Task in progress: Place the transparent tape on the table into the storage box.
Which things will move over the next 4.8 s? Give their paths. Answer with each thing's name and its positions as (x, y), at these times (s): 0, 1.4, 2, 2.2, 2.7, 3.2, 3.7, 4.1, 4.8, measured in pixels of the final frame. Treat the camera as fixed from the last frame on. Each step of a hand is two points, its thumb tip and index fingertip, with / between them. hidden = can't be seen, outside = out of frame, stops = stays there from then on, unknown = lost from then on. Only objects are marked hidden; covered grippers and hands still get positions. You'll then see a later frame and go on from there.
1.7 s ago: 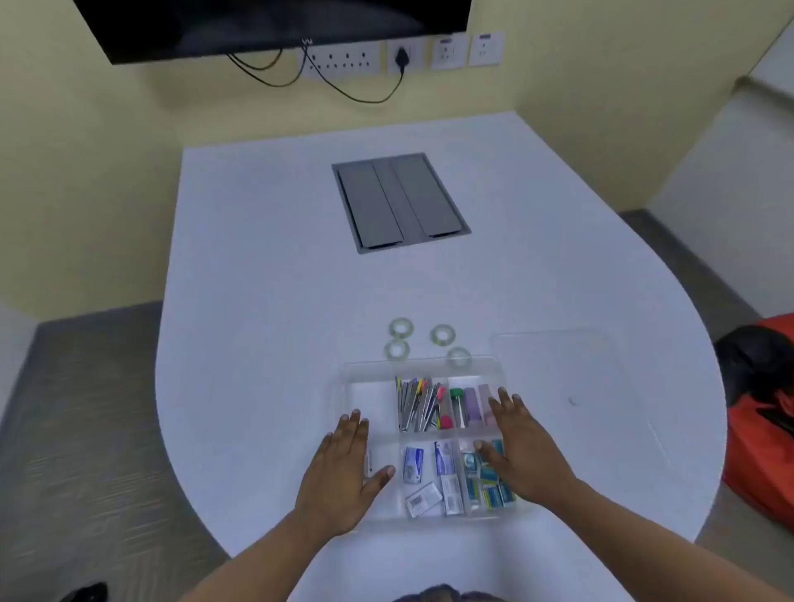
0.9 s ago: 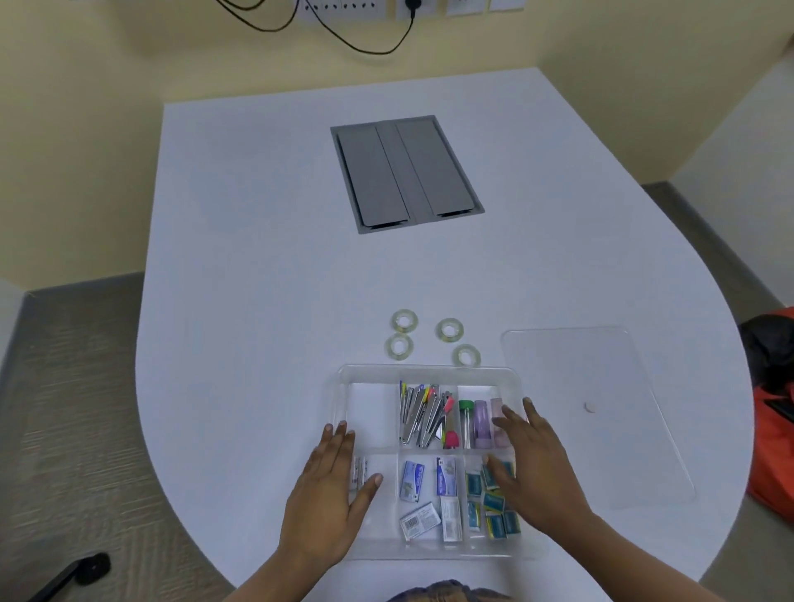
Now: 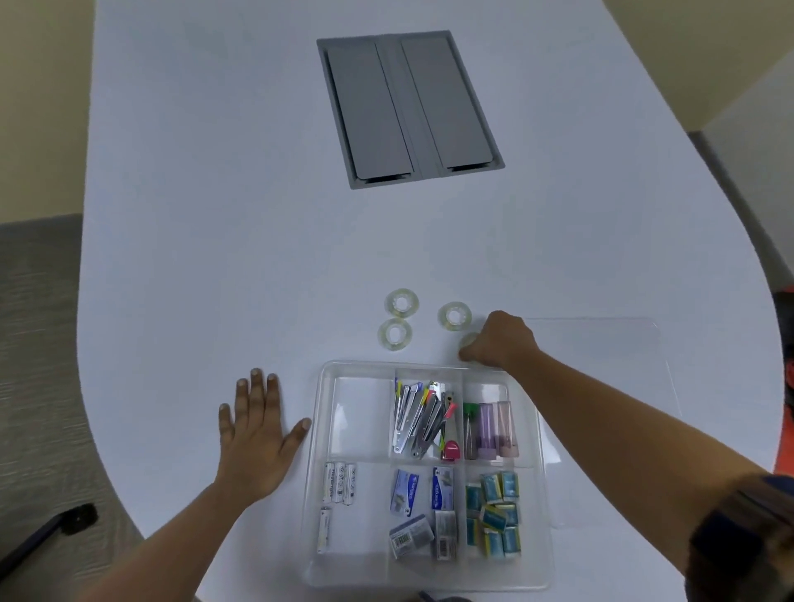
clear tape roll: (470, 345) (370, 427) stops
clear tape roll: (396, 334) (396, 334) (392, 325) (365, 342) (355, 404) stops
clear tape roll: (402, 303) (402, 303) (402, 303) (402, 303) (402, 303) (402, 303) (403, 303) (383, 297) (352, 406)
left hand: (304, 419)/(266, 377) (305, 423)/(267, 378) (305, 423)/(266, 377) (306, 423)/(267, 377) (306, 423)/(266, 376) (302, 345)/(285, 324) (400, 315)/(402, 281) (389, 316)/(379, 301) (369, 400)/(341, 405)
right hand: (461, 355)/(485, 343) (357, 372)/(362, 351) (380, 336)/(404, 316) (356, 364)/(367, 348) (364, 410)/(359, 403) (415, 397)/(426, 353) (421, 396)/(426, 351) stops

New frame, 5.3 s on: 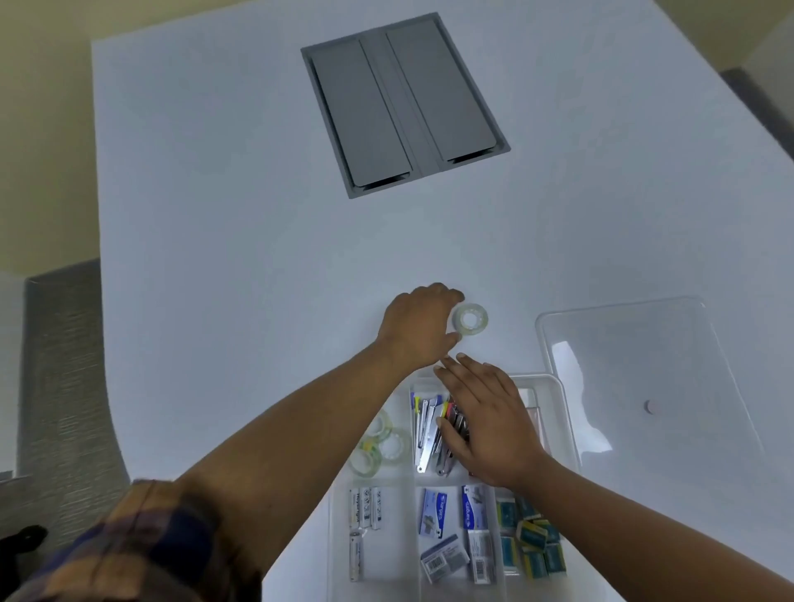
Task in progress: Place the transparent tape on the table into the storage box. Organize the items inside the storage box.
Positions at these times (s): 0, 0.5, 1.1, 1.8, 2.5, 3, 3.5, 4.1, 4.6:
clear tape roll: (470, 319) (469, 311) (383, 430) (383, 453) (383, 436) (378, 419) (370, 414) (365, 410) (365, 410)
left hand: (459, 331)/(459, 292) (467, 325)/(469, 287) (387, 450)/(384, 432) (313, 450)/(293, 419) (322, 472)/(287, 406) (335, 481)/(297, 397) stops
right hand: (439, 411)/(439, 365) (439, 412)/(439, 366) (441, 456)/(446, 396) (429, 522)/(422, 495) (392, 441)/(391, 436) (385, 440)/(382, 426) (393, 433)/(381, 431) (377, 426)/(376, 419) (386, 438)/(384, 426)

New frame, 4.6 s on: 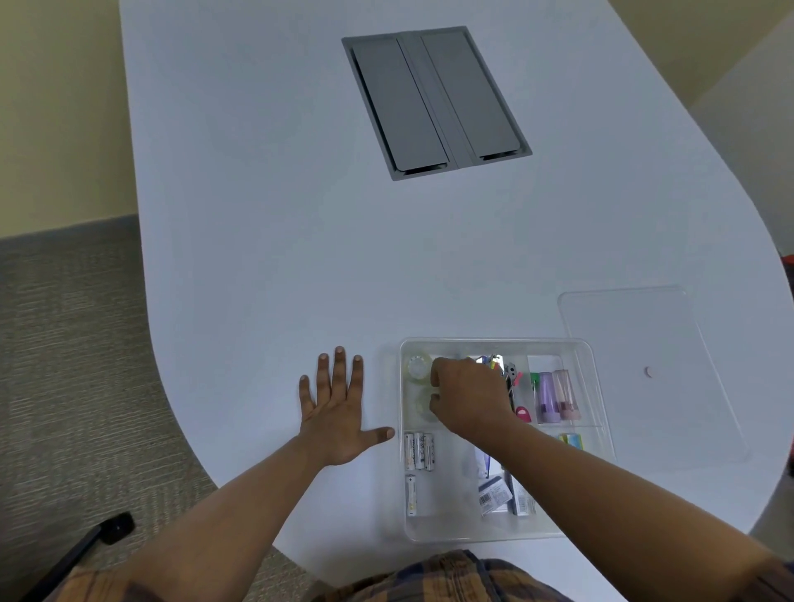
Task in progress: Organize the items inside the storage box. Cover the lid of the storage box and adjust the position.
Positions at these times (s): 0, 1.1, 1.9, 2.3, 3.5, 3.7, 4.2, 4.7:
clear plastic lid with red dot: (649, 372) (649, 372) (649, 372) (649, 374) (678, 287) (633, 280) (528, 336) (505, 407)
left hand: (396, 428)/(356, 355) (396, 428)/(355, 355) (403, 410)/(377, 358) (546, 468)/(522, 394) (672, 419)/(624, 341) (623, 370)/(571, 293) (443, 369)/(402, 330) (406, 429)/(401, 422)
right hand: (444, 389)/(440, 380) (448, 397)/(443, 387) (504, 414)/(499, 401) (636, 447)/(626, 429) outside outside outside (614, 396)/(653, 336)

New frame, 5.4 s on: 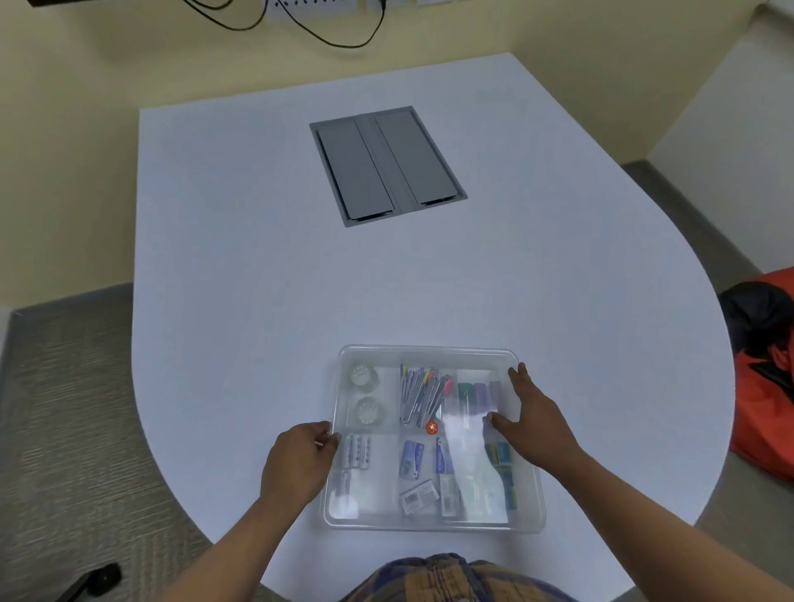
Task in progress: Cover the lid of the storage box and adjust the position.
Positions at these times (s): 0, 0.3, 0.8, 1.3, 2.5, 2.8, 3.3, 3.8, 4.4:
clear plastic lid with red dot: (432, 431) (432, 427) (434, 414) (427, 392) (427, 392) (427, 393) (426, 391) (426, 381) (426, 376)
clear compartment storage box: (432, 441) (432, 441) (434, 427) (424, 409) stops
left hand: (332, 433)/(333, 451) (337, 430)/(333, 430) (348, 429)/(346, 340) (344, 404)/(351, 318) (348, 466)/(346, 462) (343, 472)/(342, 461) (333, 351)/(332, 381) (343, 311)/(334, 342) (342, 311)/(332, 344)
right hand: (487, 413)/(513, 365) (484, 414)/(509, 366) (497, 429)/(505, 342) (490, 424)/(501, 332) (506, 462)/(527, 482) (504, 468)/(537, 492) (507, 362)/(505, 379) (506, 314)/(505, 347) (506, 314)/(514, 350)

